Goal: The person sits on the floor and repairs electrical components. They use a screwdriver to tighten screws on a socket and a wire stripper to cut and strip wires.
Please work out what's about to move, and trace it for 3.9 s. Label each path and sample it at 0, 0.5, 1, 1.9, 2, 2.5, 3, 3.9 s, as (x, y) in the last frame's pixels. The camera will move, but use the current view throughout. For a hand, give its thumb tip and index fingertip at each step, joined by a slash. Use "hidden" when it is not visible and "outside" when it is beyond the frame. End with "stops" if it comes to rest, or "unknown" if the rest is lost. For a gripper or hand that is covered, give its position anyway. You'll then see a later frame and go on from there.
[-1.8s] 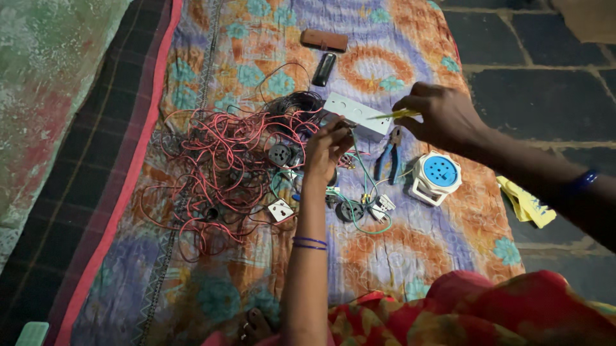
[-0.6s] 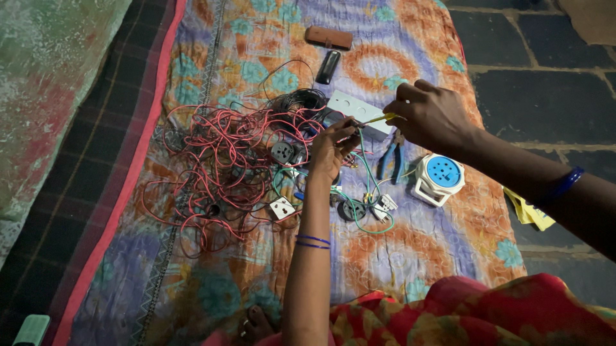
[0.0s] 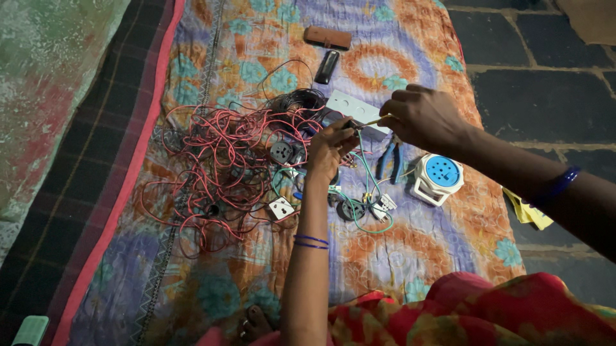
right hand: (382, 122)/(387, 115) (386, 123)/(391, 118) (388, 124)/(395, 115) (396, 122)/(396, 116) (395, 124)/(394, 118) (396, 122)/(395, 116) (396, 123)/(395, 116) (393, 121)/(400, 120)

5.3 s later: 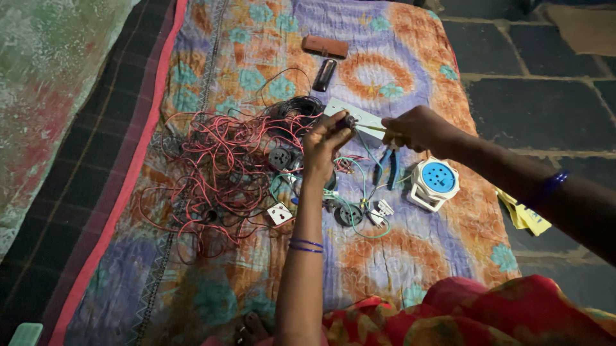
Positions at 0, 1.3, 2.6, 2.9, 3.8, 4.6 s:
yellow screwdriver: (383, 129) (376, 121) (374, 126) (374, 128) (364, 128) (371, 125)
left hand: (348, 132)/(343, 113) (340, 129)/(340, 113) (341, 130)/(342, 115) (338, 132)/(337, 117) (334, 128)/(330, 112) (331, 126)/(330, 111)
right hand: (383, 122)/(387, 139) (379, 125)/(382, 117) (381, 134)/(382, 126) (378, 134)/(379, 125) (368, 135)/(374, 135) (379, 131)/(369, 119)

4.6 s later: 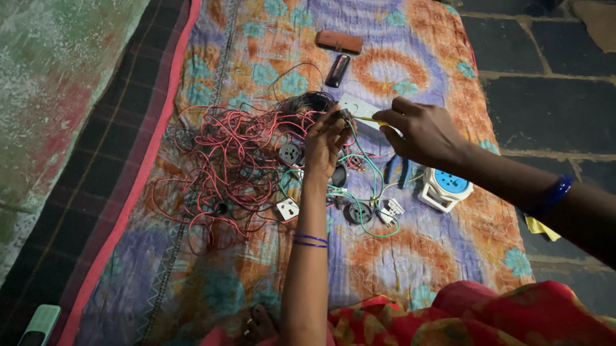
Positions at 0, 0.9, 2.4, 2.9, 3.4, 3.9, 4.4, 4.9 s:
right hand: (387, 128)/(377, 116) (384, 130)/(378, 120) (393, 129)/(382, 118) (391, 122)/(380, 114) (392, 120)/(378, 112) (391, 121)/(378, 112) (396, 127)/(378, 115) (393, 127)/(385, 129)

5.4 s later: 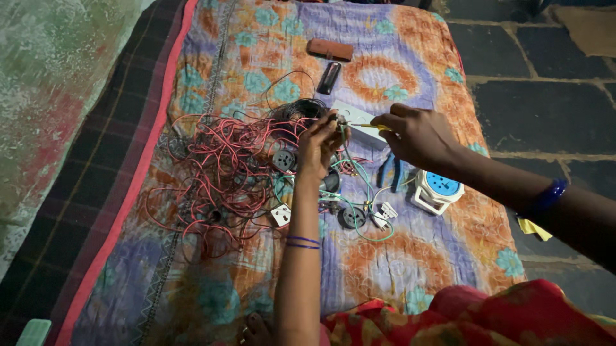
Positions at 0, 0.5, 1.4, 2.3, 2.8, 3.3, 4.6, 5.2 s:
yellow screwdriver: (374, 126) (370, 125) (371, 129) (379, 179) (381, 195) hidden (391, 195) (391, 195)
small black plug: (340, 121) (342, 122) (342, 122) (330, 127) (351, 128) (350, 137) (334, 121) (336, 124)
green wire: (354, 164) (354, 166) (354, 164) (339, 171) (357, 174) (353, 176) (339, 198) (340, 166)
left hand: (333, 124)/(335, 113) (333, 123)/(338, 113) (337, 127)/(339, 112) (322, 131)/(324, 124) (346, 127)/(345, 121) (342, 132)/(341, 125) (330, 127)/(327, 122) (331, 126)/(330, 123)
right hand: (385, 130)/(375, 124) (385, 127)/(372, 120) (386, 128)/(371, 123) (381, 143)/(388, 146) (376, 166)/(374, 169) (364, 144)/(361, 141) (337, 135)/(336, 122) (341, 133)/(342, 126)

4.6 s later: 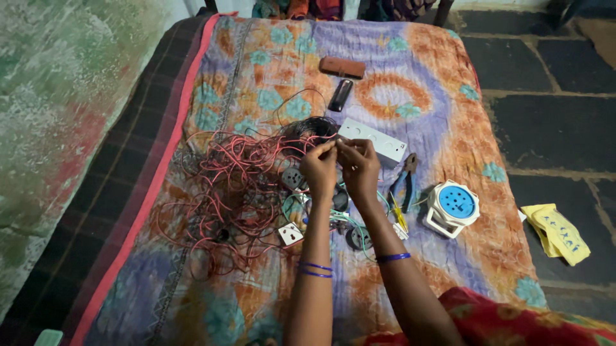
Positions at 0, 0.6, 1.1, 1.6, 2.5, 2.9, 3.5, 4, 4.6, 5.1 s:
small black plug: (338, 140) (340, 143) (346, 143) (347, 142) (320, 137) (328, 133) (298, 104) (190, 75) hidden hidden
round black bulb holder: (338, 199) (338, 199) (338, 199) (338, 199) (338, 199) (338, 199) (338, 199) (338, 199) (333, 126) (326, 131)
green wire: (343, 216) (344, 185) (345, 184) (355, 182) (370, 207) (373, 202) (336, 108) (304, 133) (322, 151) (332, 161)
left hand: (335, 146)/(332, 141) (335, 145)/(335, 142) (340, 143)/(340, 137) (340, 144)/(339, 135) (320, 124)/(322, 114) (328, 123)/(327, 111) (290, 92)/(281, 82) (165, 62)/(155, 68) (273, 155)/(273, 154) (308, 123)/(317, 117)
right hand: (341, 155)/(339, 142) (344, 153)/(345, 145) (348, 151)/(351, 138) (346, 150)/(349, 137) (332, 135)/(325, 126) (335, 135)/(336, 124) (386, 123)/(386, 121) (370, 166)/(365, 169) (367, 141)/(364, 140) (337, 172)/(332, 167)

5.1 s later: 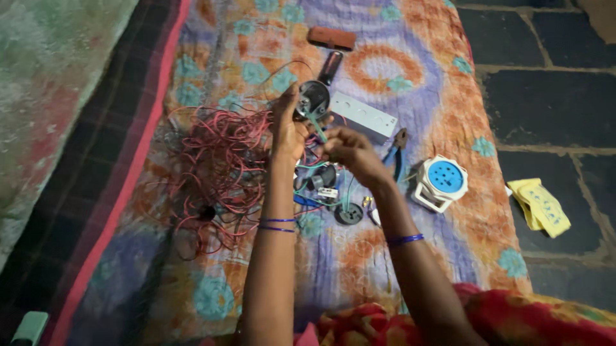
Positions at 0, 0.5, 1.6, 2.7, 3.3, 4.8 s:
yellow screwdriver: (387, 189) (387, 189) (339, 114) (342, 112) (347, 114) (342, 113)
round black bulb holder: (312, 100) (279, 90) (309, 98) stops
green wire: (321, 135) (338, 134) (345, 146) (345, 145) (345, 146) (339, 147)
left hand: (294, 93)/(303, 87) (253, 86)/(264, 83) (284, 83)/(297, 89) (288, 79)/(300, 86) (296, 82)/(302, 85) (299, 73)/(303, 77)
right hand: (326, 146)/(321, 141) (387, 171)/(395, 173) (338, 118)/(337, 111) (340, 117)/(339, 107) (343, 119)/(342, 108) (343, 112)/(337, 104)

